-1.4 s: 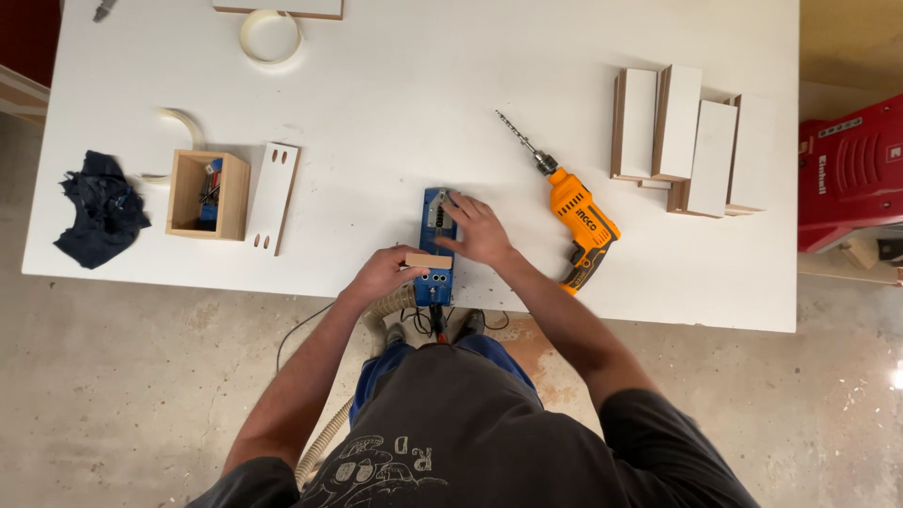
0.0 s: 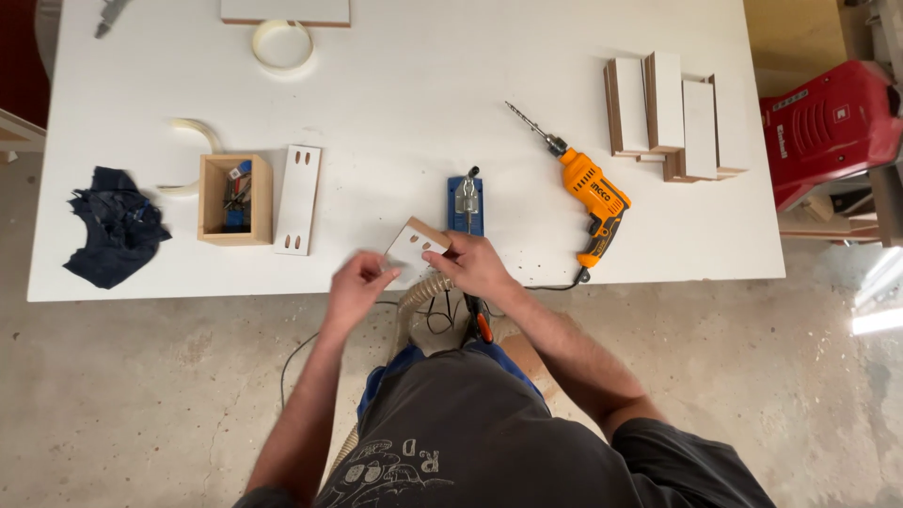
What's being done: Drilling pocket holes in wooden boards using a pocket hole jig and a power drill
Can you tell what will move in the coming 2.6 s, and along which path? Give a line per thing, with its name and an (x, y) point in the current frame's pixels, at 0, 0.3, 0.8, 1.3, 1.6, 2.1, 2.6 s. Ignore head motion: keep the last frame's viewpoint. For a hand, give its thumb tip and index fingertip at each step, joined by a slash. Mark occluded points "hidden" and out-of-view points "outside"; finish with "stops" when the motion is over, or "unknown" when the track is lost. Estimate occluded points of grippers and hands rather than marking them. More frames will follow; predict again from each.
white laminated board with pocket holes: (412, 253) (389, 232) (409, 224) (471, 217) (438, 213) (389, 237) (478, 218)
left hand: (406, 277)/(387, 259) (401, 259)/(395, 247) (426, 224)/(420, 213) (468, 218)/(476, 205) (449, 221)/(448, 210) (411, 244)/(406, 231) (472, 230)/(470, 217)
right hand: (426, 256)/(433, 250) (474, 214)/(469, 213) (469, 240)/(491, 253) (504, 228)/(495, 218) (486, 232)/(478, 221) (451, 239)/(450, 240) (489, 236)/(488, 223)

